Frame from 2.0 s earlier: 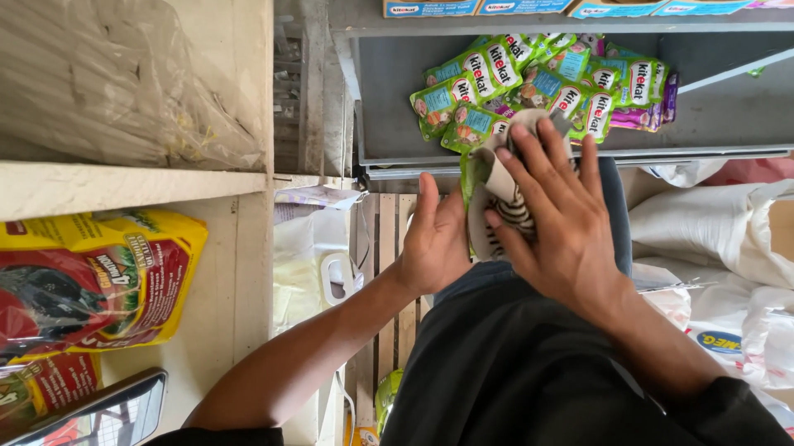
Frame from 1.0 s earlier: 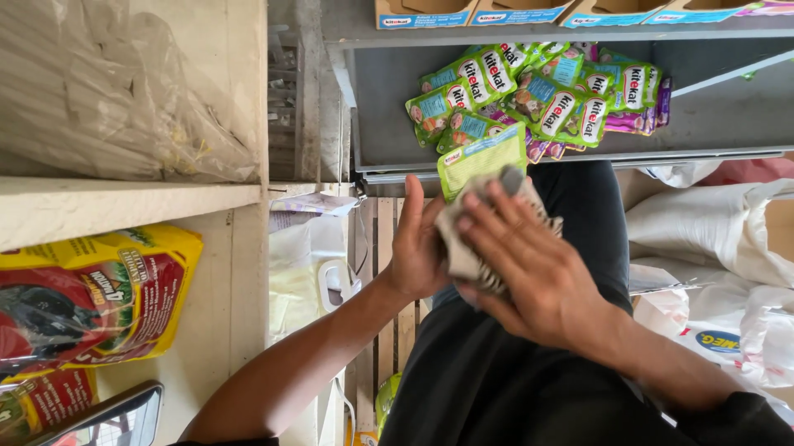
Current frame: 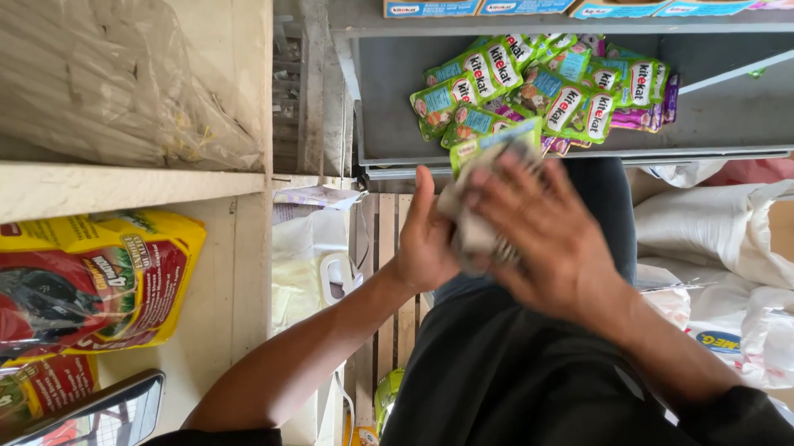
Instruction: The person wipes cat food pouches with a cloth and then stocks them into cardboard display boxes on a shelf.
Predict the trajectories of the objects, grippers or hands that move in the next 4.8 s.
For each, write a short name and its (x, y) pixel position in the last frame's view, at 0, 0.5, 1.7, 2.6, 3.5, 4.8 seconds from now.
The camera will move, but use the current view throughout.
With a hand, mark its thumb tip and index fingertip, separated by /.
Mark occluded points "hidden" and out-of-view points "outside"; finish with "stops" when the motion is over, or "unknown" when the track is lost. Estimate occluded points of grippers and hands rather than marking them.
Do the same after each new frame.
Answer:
striped beige and black cloth: (491, 208) (502, 224) (494, 226) (491, 223) (487, 220) (483, 232)
green Kitekat pouch: (499, 171) (494, 174) (486, 166) (480, 158) (470, 151) (452, 142)
left hand: (414, 170)/(501, 175) (453, 171)/(499, 161) (437, 169)/(488, 157) (423, 165)/(482, 157) (419, 157)/(478, 143) (399, 136)/(461, 107)
right hand: (481, 255)/(477, 191) (478, 265)/(476, 207) (480, 262)/(478, 201) (484, 261)/(472, 206) (474, 264)/(464, 205) (478, 267)/(470, 217)

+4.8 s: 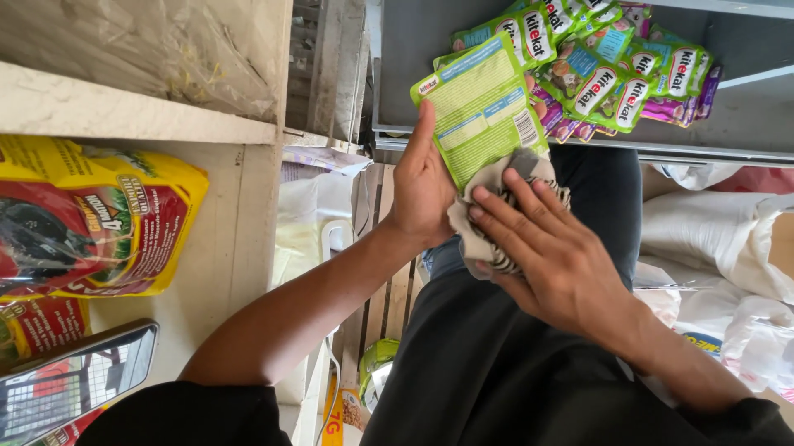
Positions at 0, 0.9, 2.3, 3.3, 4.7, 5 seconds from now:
striped beige and black cloth: (504, 213) (501, 200) (625, 166) (585, 185) (675, 155) (688, 120)
green Kitekat pouch: (481, 114) (506, 128) (528, 156) (492, 131) (784, 74) outside
left hand: (426, 100)/(496, 76) (429, 115)/(511, 110) (460, 122)/(530, 122) (423, 113)/(496, 98) (785, 63)/outside outside
right hand: (493, 250)/(492, 196) (514, 228)/(517, 174) (657, 170)/(644, 153) (551, 223)/(562, 171) (661, 126)/(656, 113) (680, 90)/(677, 80)

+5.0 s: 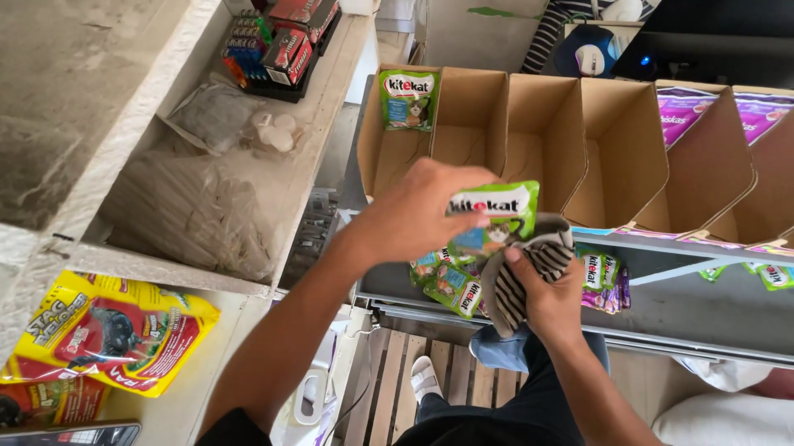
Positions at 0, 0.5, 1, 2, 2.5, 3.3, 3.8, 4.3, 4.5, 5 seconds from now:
striped beige and black cloth: (524, 273) (475, 241) (483, 236) (483, 236) (486, 239) (511, 264) (520, 385) (473, 356) (455, 347) (461, 318)
green Kitekat pouch: (491, 221) (478, 56) (489, 70) (474, 110) (477, 115) hidden hidden hidden hidden hidden
green Kitekat Junior pouch: (454, 289) (454, 289) (454, 289) (454, 289) (454, 289) (454, 289) (454, 289) (444, 278) (435, 265) (407, 296)
left hand: (494, 216)/(507, 177) (472, 51)/(457, 38) (487, 69)/(485, 46) (449, 112)/(440, 88) (497, 99)/(480, 86) (436, 253)/(444, 247) (440, 280)/(426, 262) (443, 286)/(443, 277) (434, 281)/(439, 259) (401, 305)/(417, 286)
right hand: (511, 253)/(512, 248) (466, 255)/(476, 210) (473, 248)/(482, 212) (475, 248)/(482, 211) (478, 250)/(486, 214) (497, 269)/(499, 237) (517, 368)/(521, 348) (469, 338)/(466, 332) (460, 327)/(449, 331) (442, 305)/(448, 291)

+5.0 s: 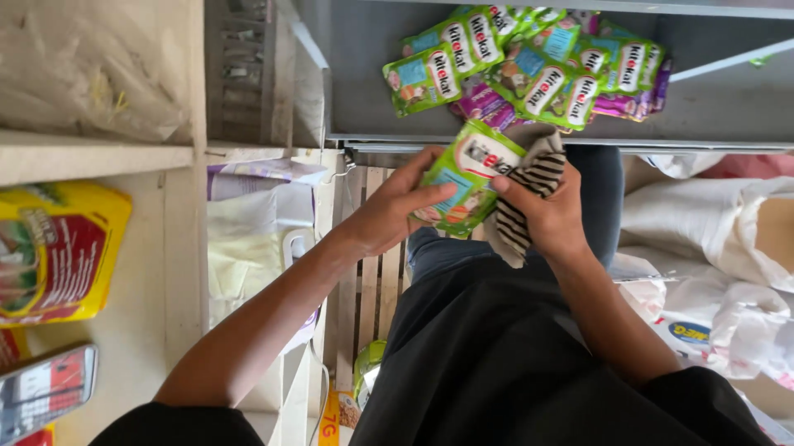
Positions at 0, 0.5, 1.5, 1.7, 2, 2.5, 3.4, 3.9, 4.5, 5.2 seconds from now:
striped beige and black cloth: (526, 196) (497, 179) (455, 139) (451, 136) (456, 140) (458, 133) (447, 132) (427, 177) (428, 169) (414, 179)
green Kitekat Junior pouch: (469, 177) (459, 148) hidden hidden hidden hidden hidden (426, 120) (423, 115) (416, 122)
left hand: (450, 188)/(464, 157) (399, 156)/(456, 134) (396, 144)/(448, 129) (394, 144)/(445, 124) (397, 145)/(447, 128) (398, 140)/(445, 124) (381, 134)/(432, 120) (355, 138)/(435, 123) (357, 143)/(432, 121) (362, 145)/(435, 128)
right hand: (499, 181)/(505, 160) (466, 214)/(509, 149) (623, 302)/(652, 270) (608, 302)/(628, 279) (629, 300)/(655, 277) (644, 303)/(673, 278) (536, 278)/(594, 205) (412, 233)/(405, 155) (414, 210)/(413, 138) (405, 215)/(396, 148)

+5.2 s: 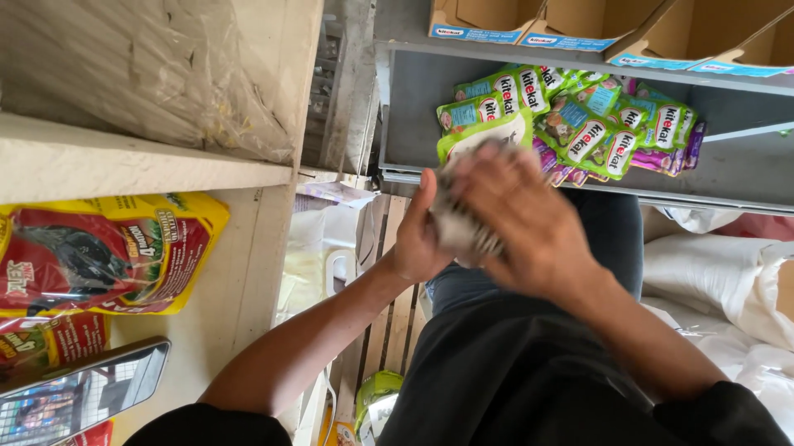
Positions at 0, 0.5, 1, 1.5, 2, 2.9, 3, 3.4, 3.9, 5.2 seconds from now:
striped beige and black cloth: (474, 208) (576, 221) (707, 299) (718, 357) outside outside outside outside outside outside
green Kitekat Junior pouch: (486, 159) (597, 179) (663, 267) (734, 368) outside outside outside outside outside outside
left hand: (423, 173)/(490, 162) (515, 172)/(585, 185) (612, 222)/(678, 274) (675, 286)/(708, 352) (765, 301)/(769, 361) outside outside outside outside outside
right hand: (460, 240)/(462, 179) (537, 248)/(577, 184) (636, 298)/(725, 273) (664, 359)/(742, 342) (776, 363)/outside outside outside outside outside outside

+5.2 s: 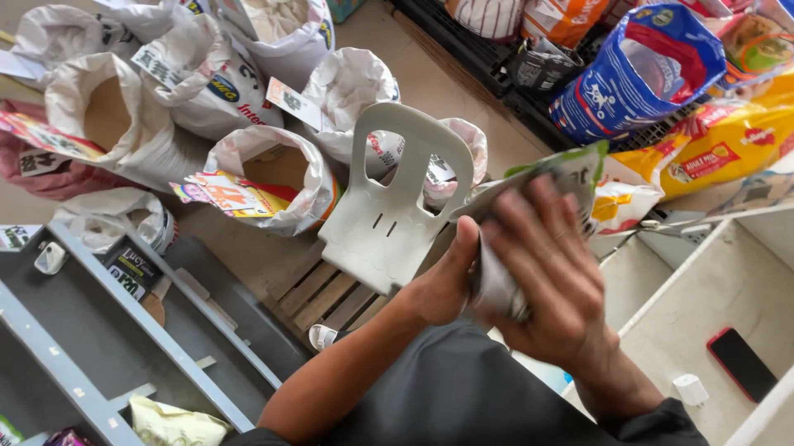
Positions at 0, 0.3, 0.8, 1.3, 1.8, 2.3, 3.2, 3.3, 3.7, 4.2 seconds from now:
striped beige and black cloth: (502, 248) (492, 254) (514, 219) (408, 306) (373, 333) (375, 304) (320, 340) (321, 357) outside outside
green Kitekat Junior pouch: (552, 198) (538, 201) (477, 218) (409, 261) (376, 292) (355, 316) (298, 298) (291, 313) outside outside
left hand: (455, 223)/(525, 198) (432, 231)/(513, 203) (404, 242)/(498, 187) (325, 316)/(407, 263) (303, 344)/(373, 285) (289, 346)/(360, 279) (273, 326)/(308, 291) (264, 344)/(302, 302) outside outside
right hand: (483, 269)/(509, 209) (476, 280)/(495, 218) (472, 255)/(509, 188) (395, 338)/(389, 288) (365, 370)/(348, 311) (366, 348)/(353, 299) (333, 374)/(297, 338) (338, 386)/(297, 354) outside outside

